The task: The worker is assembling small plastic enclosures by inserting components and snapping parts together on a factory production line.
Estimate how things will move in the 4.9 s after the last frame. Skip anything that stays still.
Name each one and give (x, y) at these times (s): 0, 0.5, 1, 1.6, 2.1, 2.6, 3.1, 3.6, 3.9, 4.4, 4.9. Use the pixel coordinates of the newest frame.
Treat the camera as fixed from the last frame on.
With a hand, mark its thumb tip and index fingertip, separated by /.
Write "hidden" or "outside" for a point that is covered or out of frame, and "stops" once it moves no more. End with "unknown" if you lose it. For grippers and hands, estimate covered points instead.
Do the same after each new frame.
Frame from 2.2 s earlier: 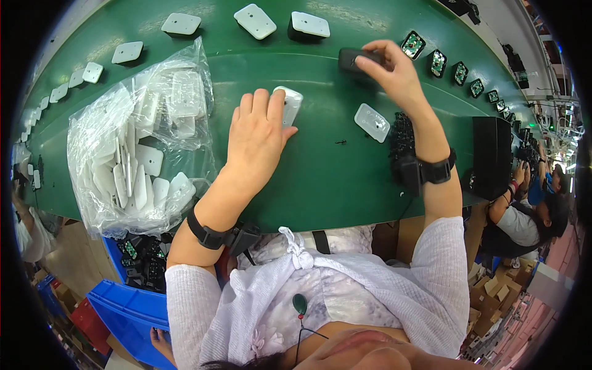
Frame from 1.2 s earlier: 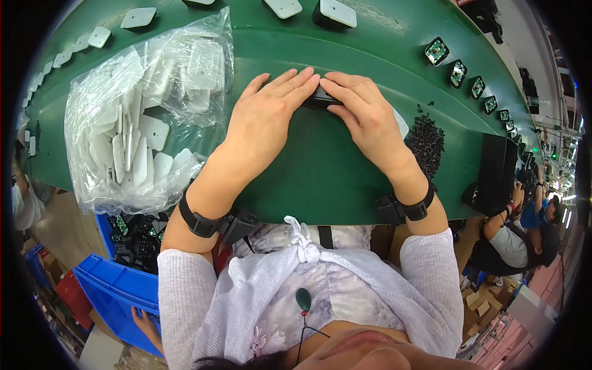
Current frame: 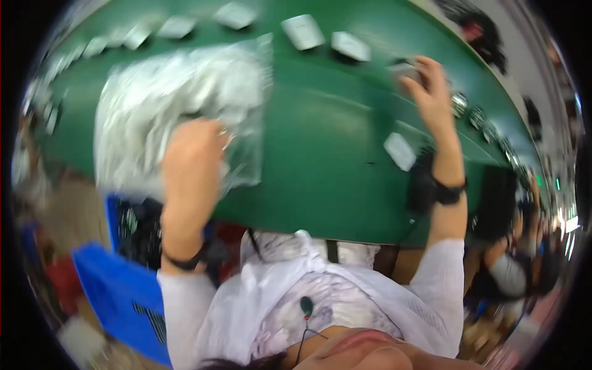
white plastic cover: (405, 77) (356, 54) (359, 49) stops
black housing with circuit board: (403, 67) (357, 64) (352, 58) stops
white plastic cover: hidden hidden hidden (293, 130) (342, 130) (342, 139) (343, 135) (350, 131) (351, 130) (341, 124) (349, 135)
small black pin: hidden hidden hidden hidden hidden (403, 123) (346, 134) (351, 129) (344, 131) (340, 133) (337, 134)
left hand: (234, 145)/(228, 132) (176, 141)/(175, 127) (152, 134)/(150, 121) (270, 114)/(274, 107) (330, 129)/(331, 110) (332, 137)/(341, 128) (338, 138)/(344, 130) (337, 135)/(340, 122) (335, 130)/(339, 128) (330, 133)/(328, 131) (334, 135)/(336, 129)
right hand: (401, 79)/(404, 62) (355, 53)/(355, 47) (392, 80)/(395, 72) (423, 151)/(425, 147) (415, 132)/(418, 129) (409, 122)/(405, 117) (351, 138)/(356, 132) (356, 137)/(363, 134) (351, 138)/(356, 136) (336, 134)/(343, 134) (341, 140)/(354, 140)

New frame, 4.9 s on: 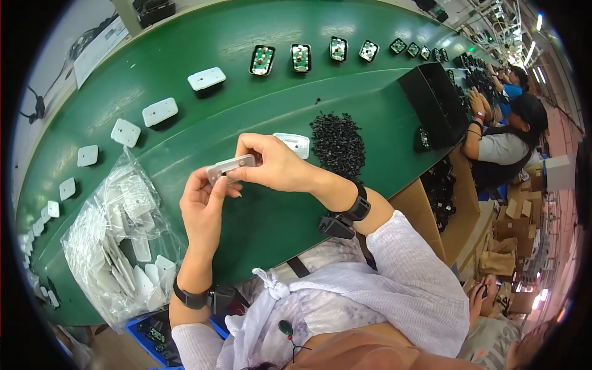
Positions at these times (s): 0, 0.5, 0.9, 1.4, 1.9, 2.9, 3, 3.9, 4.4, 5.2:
white plastic cover: (231, 168) (205, 177) (211, 169) (220, 169) (218, 154) (213, 121) (228, 94) (190, 99) stops
black housing with circuit board: (262, 60) (259, 65) (249, 89) (221, 157) (216, 168) (205, 107) (216, 83) (187, 111) stops
white plastic cover: hidden hidden hidden hidden hidden hidden hidden (146, 246) (182, 203) (238, 182)
small black pin: (269, 179) (269, 179) (269, 179) (269, 179) (269, 179) (269, 179) (269, 179) (257, 173) (249, 169) (223, 177)
left hand: (222, 177)/(222, 169) (190, 161)/(188, 159) (223, 181)/(202, 154) (195, 175)/(197, 145) (208, 189)/(212, 158) (220, 166)/(216, 154) (233, 178)/(220, 159) (147, 249)/(129, 239) (174, 206)/(165, 187) (232, 187)/(232, 176)
right hand: (231, 175)/(244, 165) (239, 55)/(263, 42) (254, 87)/(252, 70) (247, 153)/(227, 138) (244, 163)/(222, 153) (223, 107)/(221, 81) (234, 82)/(228, 66) (263, 172)/(259, 161) (255, 164)/(249, 157) (238, 173)/(238, 166)

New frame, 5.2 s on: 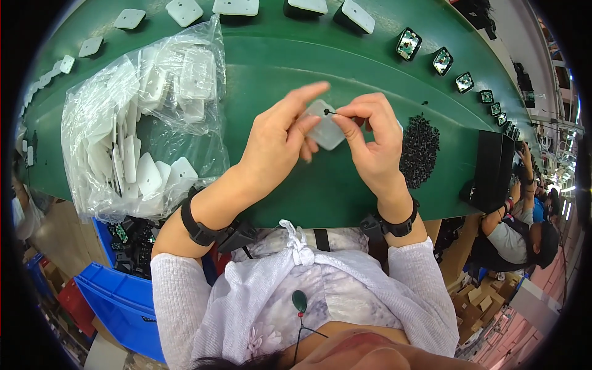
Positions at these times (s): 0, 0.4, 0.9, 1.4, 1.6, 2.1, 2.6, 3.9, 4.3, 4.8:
white plastic cover: (324, 125) (329, 108) (328, 115) (316, 111) (289, 106) (308, 103) hidden (319, 104) (355, 55) (372, 14)
black housing with circuit board: (408, 43) (408, 43) (408, 43) (408, 43) (403, 43) (381, 71) (316, 103) (312, 82) (353, 42) (362, 20)
small black pin: (328, 112) (321, 111) (314, 108) (308, 106) (285, 99) (309, 103) hidden hidden hidden hidden
left hand: (314, 126)/(321, 115) (315, 117)/(319, 111) (315, 116)/(317, 117) (290, 97)/(297, 96) (283, 81)/(281, 78) (287, 117)/(296, 85) (280, 106)/(305, 76) (312, 102)/(307, 89) (253, 147)/(245, 133) (205, 120)/(181, 100)
right hand: (336, 117)/(342, 111) (328, 117)/(334, 115) (338, 115)/(357, 94) (332, 108)/(341, 93) (394, 25)/(420, 18) (385, 75)/(387, 52) (334, 115)/(327, 85) (328, 96)/(327, 63) (367, 57)/(361, 26) (368, 12)/(363, 3)

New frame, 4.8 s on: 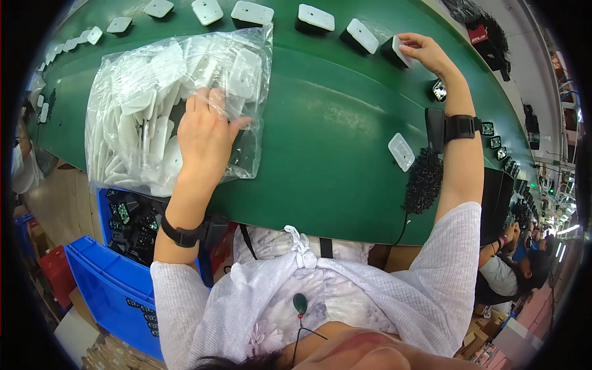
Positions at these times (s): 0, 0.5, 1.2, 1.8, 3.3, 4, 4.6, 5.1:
white plastic cover: (403, 50) (384, 40) stops
black housing with circuit board: (393, 54) (375, 46) stops
white plastic cover: hidden (193, 111) (369, 135) (354, 128) (363, 132) (361, 143) (327, 118) (346, 123)
black housing with circuit board: (439, 90) (439, 90) (439, 90) (439, 90) (439, 90) (439, 90) (428, 78) (408, 102)
small black pin: hidden hidden hidden (388, 132) (356, 138) (338, 123) (323, 111) (347, 122)
left hand: (239, 118)/(221, 94) (176, 120)/(173, 115) (358, 132)/(360, 130) (343, 134)/(351, 114) (353, 141)/(351, 138) (353, 140)/(353, 138) (319, 92)/(322, 87) (329, 133)/(344, 101)
right hand: (398, 46)/(394, 37) (415, 109)/(417, 97) (436, 137)/(439, 132) (393, 136)/(398, 127) (362, 141)/(365, 139) (361, 146)/(369, 140) (428, 52)/(447, 49) (408, 112)/(413, 84)

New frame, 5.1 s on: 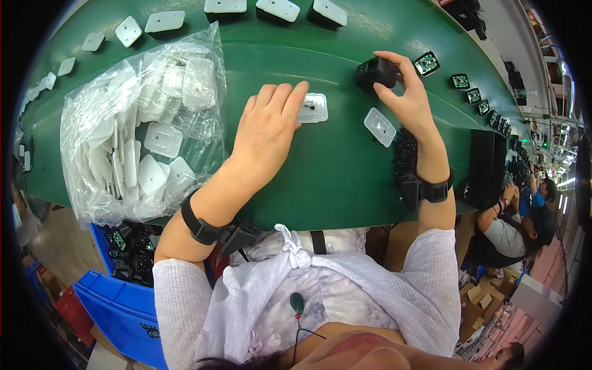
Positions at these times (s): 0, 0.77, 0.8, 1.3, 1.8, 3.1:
white plastic cover: (309, 108) (305, 119) (305, 119) (315, 106) (325, 93) (364, 15)
black housing with circuit board: (376, 74) (314, 107) (313, 107) (319, 107) (317, 73) (356, 22)
left hand: (296, 122)/(304, 86) (271, 111)/(302, 83) (272, 113)/(303, 86) (282, 122)/(302, 96) (312, 109)/(305, 98) (170, 147)/(150, 126)
right hand: (377, 85)/(379, 54) (330, 118)/(323, 92) (329, 119)/(322, 93) (325, 120)/(317, 95) (325, 93)/(324, 60) (412, 93)/(412, 84)

